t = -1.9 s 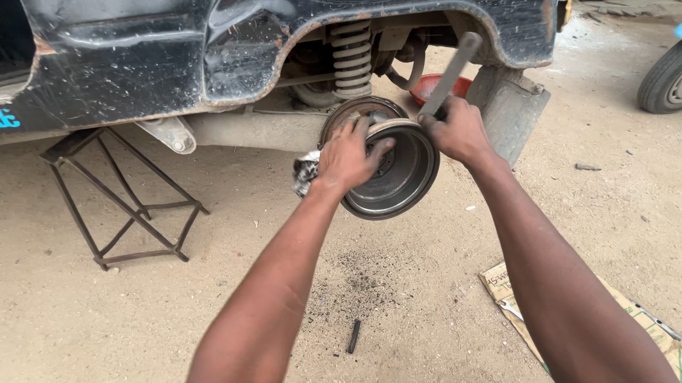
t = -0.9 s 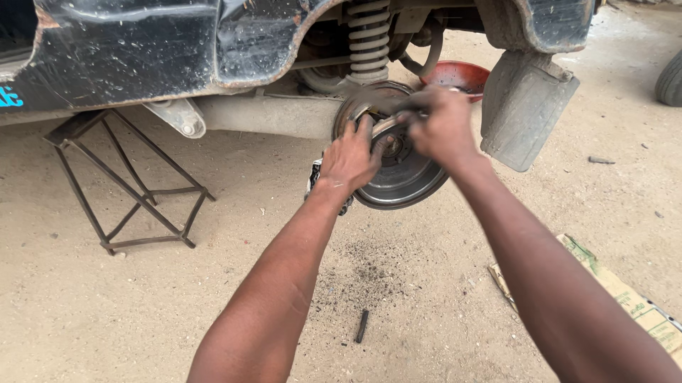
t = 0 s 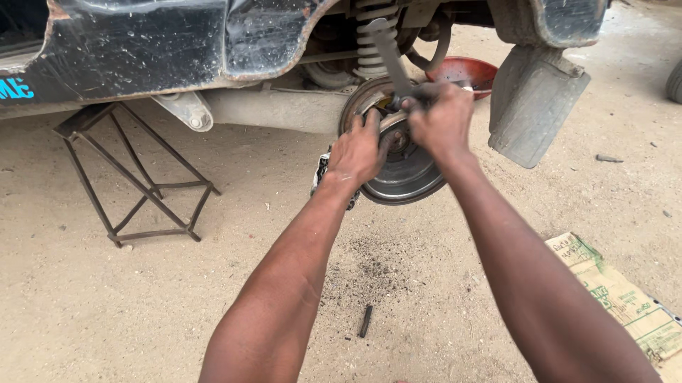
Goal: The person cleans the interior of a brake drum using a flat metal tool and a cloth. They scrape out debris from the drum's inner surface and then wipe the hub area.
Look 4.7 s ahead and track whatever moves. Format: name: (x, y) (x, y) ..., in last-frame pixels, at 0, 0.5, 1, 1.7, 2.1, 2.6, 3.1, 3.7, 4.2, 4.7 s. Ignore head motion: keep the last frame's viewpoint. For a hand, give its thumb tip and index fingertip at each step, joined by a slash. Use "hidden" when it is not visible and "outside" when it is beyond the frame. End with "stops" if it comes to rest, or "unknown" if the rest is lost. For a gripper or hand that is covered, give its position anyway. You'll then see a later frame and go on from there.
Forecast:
dark round metal brake drum: (401, 156) (411, 155) (415, 157) (412, 157) (411, 156) (413, 155) (406, 157) (411, 157) stops
flat metal scraper blade: (391, 62) (336, 114) (367, 94) (387, 76) (346, 102) (368, 64) (413, 55) (513, 64) (460, 69) (490, 77)
black and white patterned cloth: (323, 176) (346, 195) (349, 198) (346, 197) (343, 197) (346, 195) (346, 198) (322, 156) (330, 154) (330, 155)
left hand: (390, 141)/(372, 118) (380, 149)/(370, 138) (376, 150)/(373, 127) (396, 143)/(377, 141) (378, 138)/(373, 143) (373, 146)/(357, 134) (389, 145)/(366, 147) (429, 133)/(389, 93) (427, 127)/(408, 109) (424, 127)/(405, 109)
right hand: (410, 103)/(411, 96) (381, 115)/(377, 112) (393, 111)/(389, 105) (408, 109)/(407, 102) (384, 122)/(382, 113) (392, 109)/(399, 106) (419, 95)/(425, 93) (481, 108)/(488, 103) (445, 105)/(450, 96) (458, 108)/(458, 98)

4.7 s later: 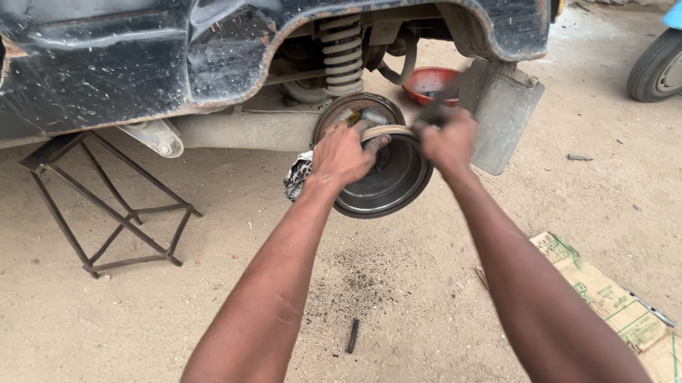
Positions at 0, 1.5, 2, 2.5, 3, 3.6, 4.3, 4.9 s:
dark round metal brake drum: (380, 171) (379, 171) (381, 172) (382, 179) (366, 232) (345, 281) (347, 287) (353, 294)
flat metal scraper blade: (445, 94) (410, 85) (431, 92) (489, 137) (437, 157) (382, 214) (371, 258) (353, 271)
black and white patterned cloth: (298, 176) (299, 178) (297, 178) (297, 186) (306, 260) (295, 307) (303, 309) (308, 318)
left hand: (387, 144)/(370, 127) (388, 144)/(365, 129) (384, 149)/(354, 130) (366, 157)/(351, 153) (349, 200)/(324, 199) (329, 258)/(309, 262) (335, 268)/(315, 269) (329, 283)/(322, 277)
right hand: (419, 124)/(418, 114) (402, 120)/(405, 111) (410, 125)/(410, 118) (447, 148)/(459, 150) (416, 179)/(421, 179) (371, 237)/(381, 238) (351, 274)/(355, 268) (345, 293)/(343, 291)

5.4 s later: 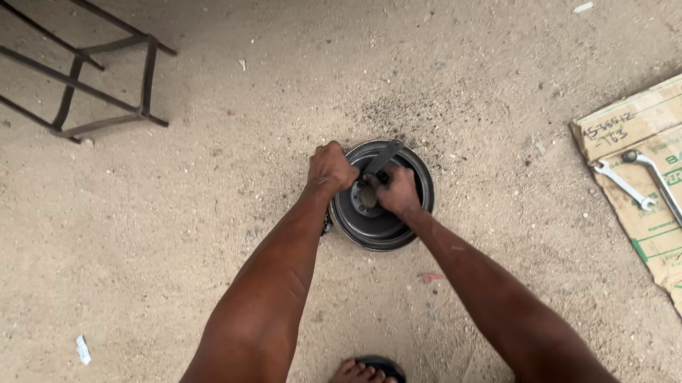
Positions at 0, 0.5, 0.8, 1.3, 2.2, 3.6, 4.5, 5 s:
dark round metal brake drum: (380, 196) (377, 189) (381, 190) (380, 191) (383, 184) (386, 170) (396, 171) (388, 172)
flat metal scraper blade: (382, 160) (372, 159) (369, 165) (365, 171) (371, 166) (370, 171) (373, 163) (366, 171)
black and white patterned cloth: (326, 223) (323, 221) (329, 223) (324, 220) (319, 203) (315, 218) (331, 202) (326, 206)
left hand: (353, 173)/(339, 164) (342, 177)/(334, 164) (347, 180)/(335, 163) (348, 182)/(333, 165) (345, 166)/(334, 157) (345, 180)/(332, 184) (354, 171)/(344, 139) (352, 174)/(334, 155)
right hand: (368, 179)/(369, 173) (367, 173)/(365, 167) (365, 184)/(361, 176) (364, 193)/(369, 190) (370, 191)/(366, 181) (374, 182)/(380, 180) (371, 168)/(373, 160) (383, 183)/(373, 170)

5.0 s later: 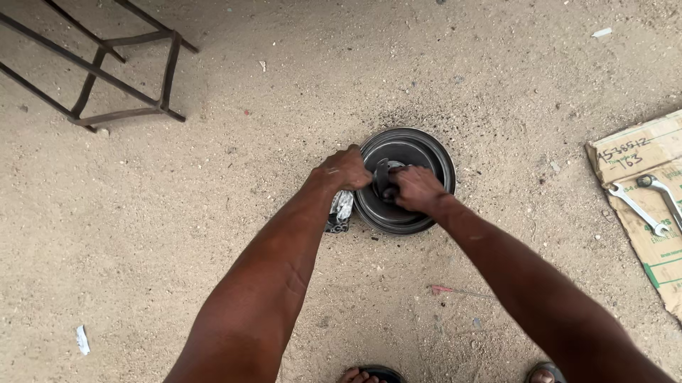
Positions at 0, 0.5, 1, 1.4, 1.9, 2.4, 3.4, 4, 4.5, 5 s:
flat metal scraper blade: (382, 179) (381, 176) (382, 184) (380, 194) (381, 194) (408, 162) (427, 160) (402, 154) (372, 182) (376, 177)
left hand: (368, 180)/(352, 161) (366, 180)/(350, 162) (370, 180)/(349, 164) (363, 182)/(348, 167) (365, 182)/(350, 170) (364, 189)/(350, 184) (372, 171)/(358, 176) (358, 173)/(348, 172) (356, 170)/(350, 171) (352, 181)/(350, 175)
right hand: (398, 192)/(388, 178) (396, 195)/(394, 187) (396, 190)/(390, 180) (403, 189)/(389, 182) (413, 185)/(410, 188) (413, 191)/(421, 184) (401, 175)/(404, 173) (382, 168)/(387, 166) (389, 199)/(383, 190) (378, 186)/(387, 179)

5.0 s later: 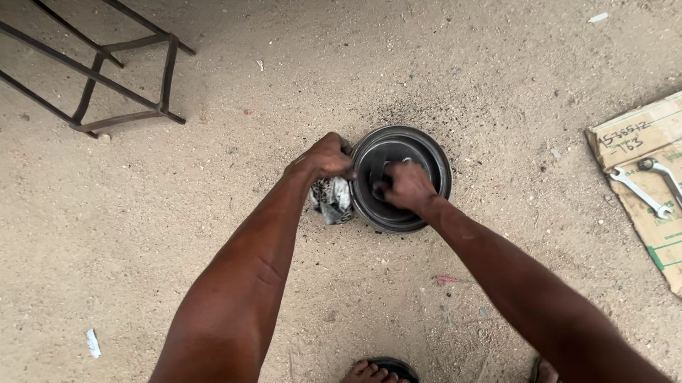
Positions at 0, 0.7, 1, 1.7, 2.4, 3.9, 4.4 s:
flat metal scraper blade: (376, 170) (377, 178) (388, 177) (394, 157) (384, 171) (380, 169) (392, 172)
black and white patterned cloth: (332, 199) (334, 199) (335, 200) (344, 200) (339, 220) (337, 202) (339, 206)
left hand: (353, 175)/(350, 169) (353, 172)/(351, 153) (359, 168)/(345, 174) (365, 171)/(362, 144) (364, 182)/(355, 140) (360, 167)/(352, 154) (368, 181)/(354, 187)
right hand: (378, 180)/(387, 172) (389, 189)/(390, 176) (405, 194)/(398, 182) (383, 169)/(386, 162) (397, 184)/(405, 177) (400, 178)/(389, 172) (407, 179)/(401, 173)

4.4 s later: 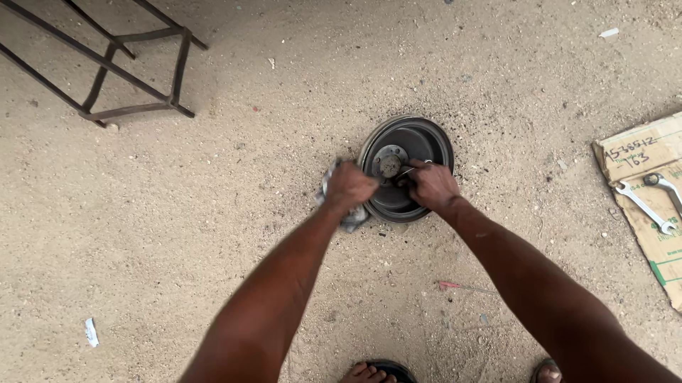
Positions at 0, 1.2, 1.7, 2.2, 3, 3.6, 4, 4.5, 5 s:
flat metal scraper blade: (400, 176) (375, 168) (388, 146) (376, 161) (398, 149) (377, 164) (386, 157) (407, 150) (378, 171)
left hand: (376, 183)/(362, 189) (362, 179)/(350, 139) (372, 174)/(354, 135) (362, 179)/(349, 143) (362, 182)/(347, 137) (367, 182)/(351, 148) (372, 197)/(353, 152) (366, 173)/(356, 140) (366, 175)/(349, 152)
right hand: (414, 183)/(408, 177) (381, 181)/(383, 173) (382, 163)/(384, 157) (378, 182)/(386, 177) (380, 161)/(386, 163) (388, 181)/(390, 175) (391, 182)/(386, 174) (393, 172)/(393, 162) (388, 180)/(387, 177)

